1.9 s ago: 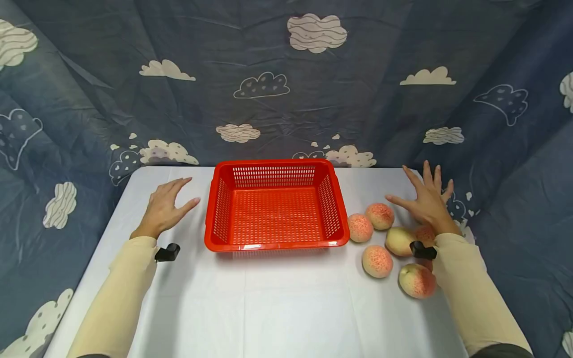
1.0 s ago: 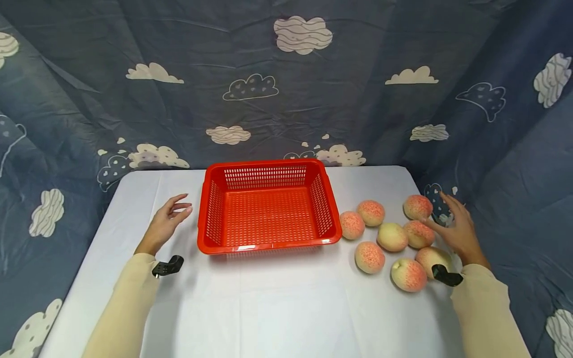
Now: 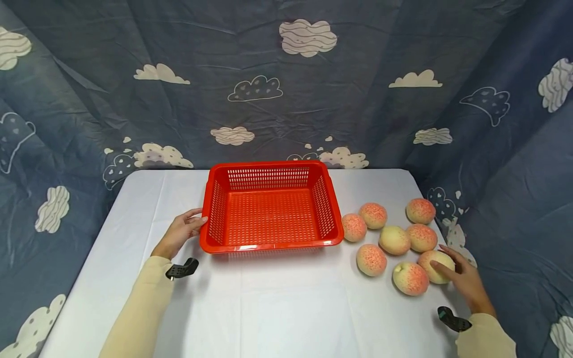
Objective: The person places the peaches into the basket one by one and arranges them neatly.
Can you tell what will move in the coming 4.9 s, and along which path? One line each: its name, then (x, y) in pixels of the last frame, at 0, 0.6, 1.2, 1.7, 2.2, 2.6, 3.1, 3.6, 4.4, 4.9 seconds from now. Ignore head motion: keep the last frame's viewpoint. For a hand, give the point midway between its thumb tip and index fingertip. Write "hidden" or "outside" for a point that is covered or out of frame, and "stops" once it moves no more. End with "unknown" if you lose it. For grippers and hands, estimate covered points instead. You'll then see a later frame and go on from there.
pale yellow peach: (436, 266) (436, 266) (445, 256) (428, 233) (382, 202) (353, 187) (321, 178) (294, 178) (256, 182) (239, 190)
right hand: (444, 251) (442, 255) (452, 246) (436, 224) (390, 197) (362, 183) (330, 173) (302, 174) (263, 178) (246, 185)

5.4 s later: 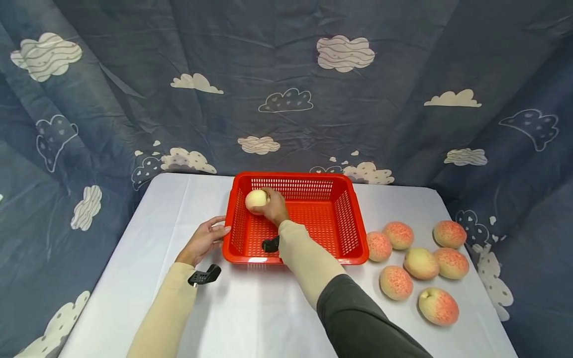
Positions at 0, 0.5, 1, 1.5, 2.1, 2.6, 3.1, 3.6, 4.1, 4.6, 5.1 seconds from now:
right hand: (265, 198) (272, 198) (289, 196) (322, 200) (381, 211) (434, 225) (459, 240) (460, 253) (457, 258) (456, 258) (461, 253)

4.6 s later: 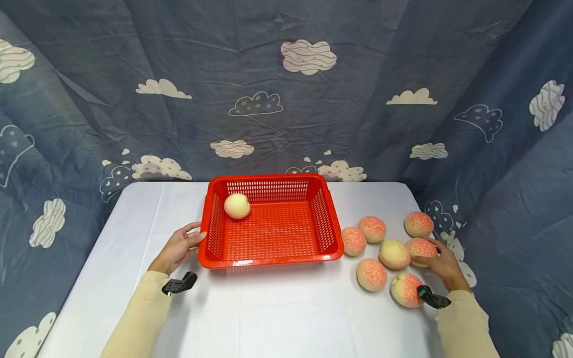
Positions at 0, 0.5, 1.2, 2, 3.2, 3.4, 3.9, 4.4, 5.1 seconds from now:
pink speckled peach: (421, 252) (424, 246) (408, 229) (361, 207) (307, 194) (295, 195) (273, 198) (267, 204) (261, 203)
right hand: (426, 246) (429, 241) (414, 222) (367, 202) (314, 191) (303, 192) (281, 194) (275, 200) (270, 200)

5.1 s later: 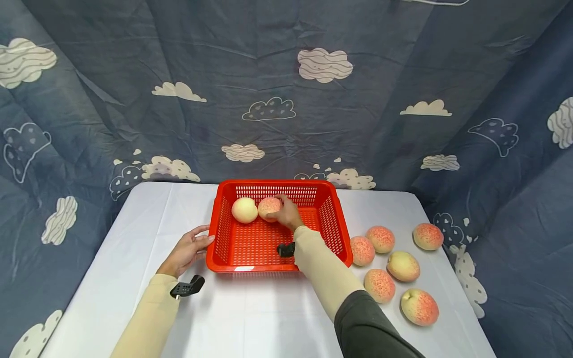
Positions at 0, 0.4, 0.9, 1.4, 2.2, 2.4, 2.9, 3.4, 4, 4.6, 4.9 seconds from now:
yellow peach with pink blush: (403, 266) (403, 266) (403, 266) (403, 266) (403, 266) (403, 266) (405, 267) (404, 265) (409, 256) (399, 239) (386, 228)
right hand: (278, 206) (280, 206) (295, 205) (321, 211) (384, 224) (398, 233) (407, 256) (406, 259) (415, 250) (405, 233) (392, 221)

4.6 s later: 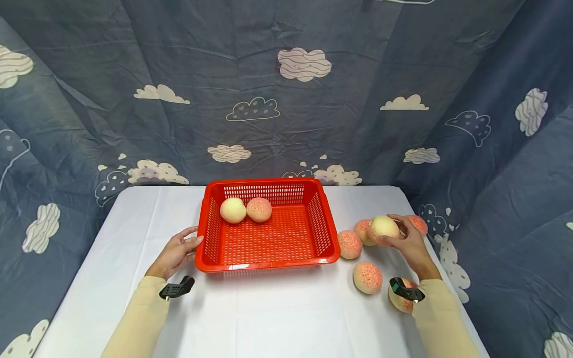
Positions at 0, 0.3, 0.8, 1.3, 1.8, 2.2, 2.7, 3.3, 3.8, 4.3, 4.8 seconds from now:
yellow peach with pink blush: (383, 230) (370, 220) (343, 206) (317, 198) (298, 195) (288, 201) (287, 206) stops
right hand: (390, 224) (377, 214) (350, 201) (323, 195) (303, 192) (293, 199) (292, 204) (288, 202) (300, 198) (332, 199) (360, 203)

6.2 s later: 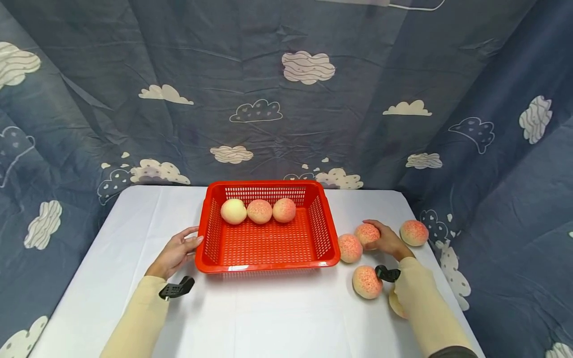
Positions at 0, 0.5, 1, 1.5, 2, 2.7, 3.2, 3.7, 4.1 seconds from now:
pink speckled peach: (367, 236) (371, 230) (365, 219) (353, 214) (334, 208) (292, 211) (260, 218) (238, 225) (232, 234)
right hand: (370, 233) (375, 226) (370, 215) (358, 211) (340, 205) (298, 209) (267, 218) (246, 224) (242, 231)

